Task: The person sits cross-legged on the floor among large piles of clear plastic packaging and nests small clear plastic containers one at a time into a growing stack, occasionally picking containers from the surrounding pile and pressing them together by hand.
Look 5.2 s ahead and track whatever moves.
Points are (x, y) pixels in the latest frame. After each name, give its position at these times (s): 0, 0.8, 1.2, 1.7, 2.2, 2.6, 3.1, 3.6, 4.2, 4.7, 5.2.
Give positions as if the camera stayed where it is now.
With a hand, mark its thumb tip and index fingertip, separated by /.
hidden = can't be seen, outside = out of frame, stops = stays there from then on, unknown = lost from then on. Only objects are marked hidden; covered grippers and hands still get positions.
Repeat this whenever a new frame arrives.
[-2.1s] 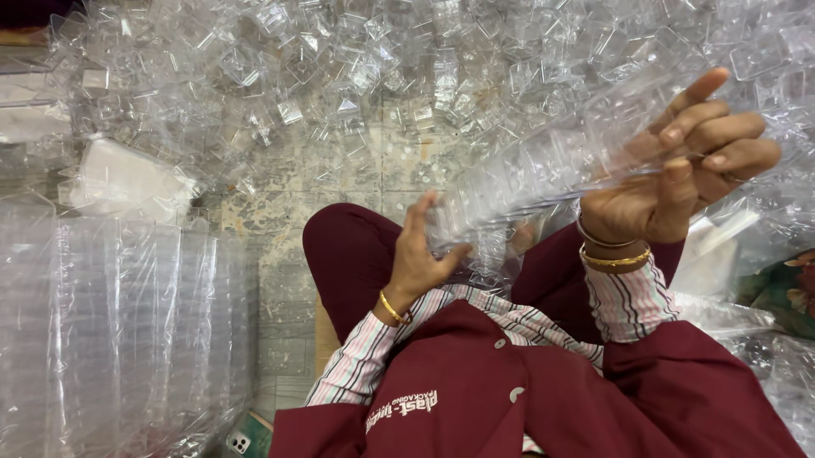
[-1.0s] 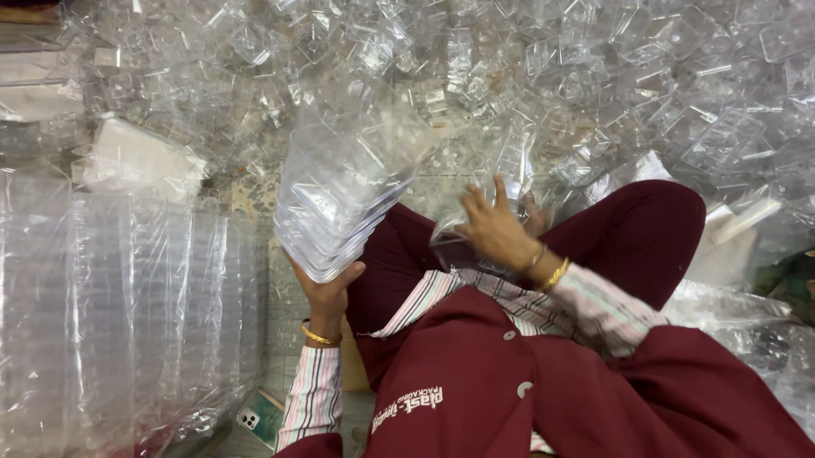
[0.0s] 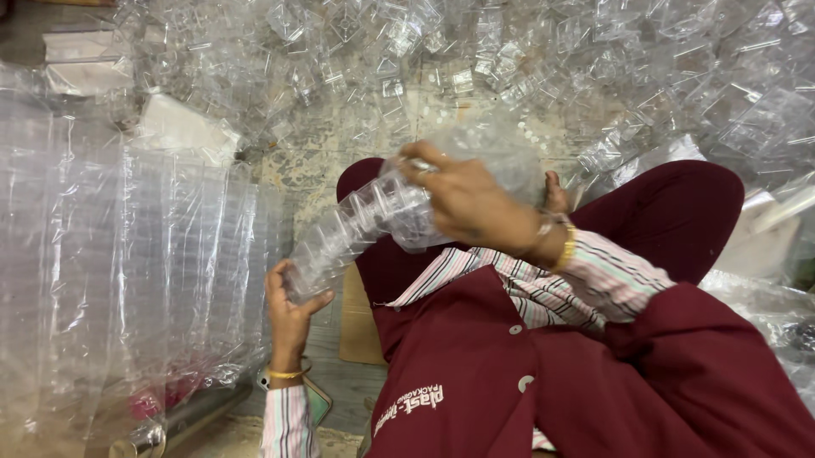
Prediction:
long stack of clear plastic containers: (359, 226) (435, 215) hidden hidden hidden hidden hidden hidden hidden hidden hidden
clear plastic bag of stacked containers: (469, 181) (464, 209) (492, 215) (507, 183) stops
short stack of clear plastic containers: hidden hidden hidden hidden (543, 84) (537, 76) (515, 111) (502, 109) (519, 82) (488, 107) (521, 89)
small clear plastic container: hidden hidden hidden hidden (426, 118) (426, 90) (445, 82) (487, 91) hidden hidden hidden
small clear plastic container: hidden hidden hidden hidden hidden hidden hidden hidden (454, 119) (452, 75) hidden
left hand: (335, 293)/(294, 259) (388, 247)/(380, 232) (400, 232)/(404, 216) (374, 147)/(343, 112) (446, 144)/(431, 112) (410, 73)/(411, 73) (461, 96)/(434, 67) (486, 105)/(477, 67) (457, 138)/(457, 111) (466, 93)/(445, 47) (471, 102)/(459, 63)
right hand: (441, 197)/(396, 164) (372, 264)/(341, 245) (421, 206)/(416, 174) (510, 117)/(495, 99) (533, 104)/(536, 97) (528, 79)/(546, 76) (504, 117)/(529, 96) (514, 113)/(505, 91) (547, 89)/(531, 57) (500, 122)/(504, 80) (553, 82)/(509, 85)

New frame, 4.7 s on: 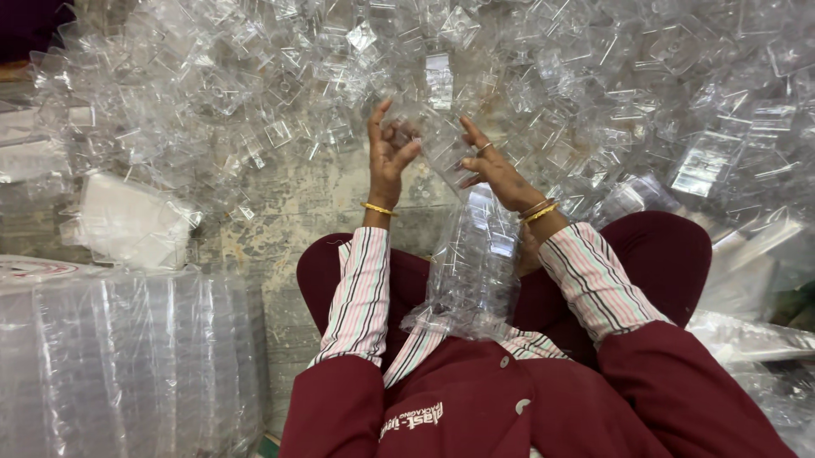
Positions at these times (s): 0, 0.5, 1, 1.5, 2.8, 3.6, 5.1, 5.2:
short stack of clear plastic containers: (448, 150) (479, 130) (484, 129) (460, 131) (443, 148) (392, 119) (523, 106) (524, 99)
small clear plastic container: hidden (431, 132) (429, 131) (390, 122) hidden hidden hidden hidden
left hand: (422, 145)/(394, 97) (432, 141)/(413, 102) (429, 165)/(426, 136) (361, 115)/(361, 112) (437, 157)/(421, 131) (424, 137)/(387, 106) (389, 180)/(363, 147) (376, 190)/(346, 155)
right hand: (463, 166)/(462, 119) (512, 123)/(468, 124) (515, 124)/(473, 126) (480, 144)/(468, 133) (484, 139)/(457, 140) (504, 122)/(507, 110) (548, 103)/(514, 86) (550, 99)/(516, 83)

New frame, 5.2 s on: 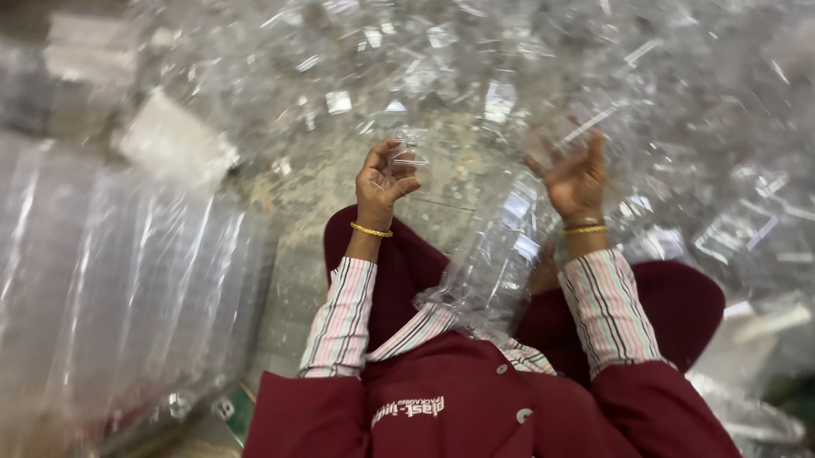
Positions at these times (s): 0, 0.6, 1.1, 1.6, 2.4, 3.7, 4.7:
short stack of clear plastic containers: (576, 134) (569, 129) (604, 140) (562, 158) (492, 167) (447, 129) (462, 154)
left hand: (418, 179)/(398, 140) outside (211, 129)/(182, 104) (415, 105)/(396, 73) (486, 179)/(470, 132) (449, 166)/(443, 110) (405, 174)/(409, 139)
right hand: (601, 139)/(572, 118) (600, 129)/(571, 110) (632, 148)/(633, 118) (585, 161)/(582, 132) (499, 196)/(513, 153) (581, 173)/(581, 159) (528, 162)/(538, 124)

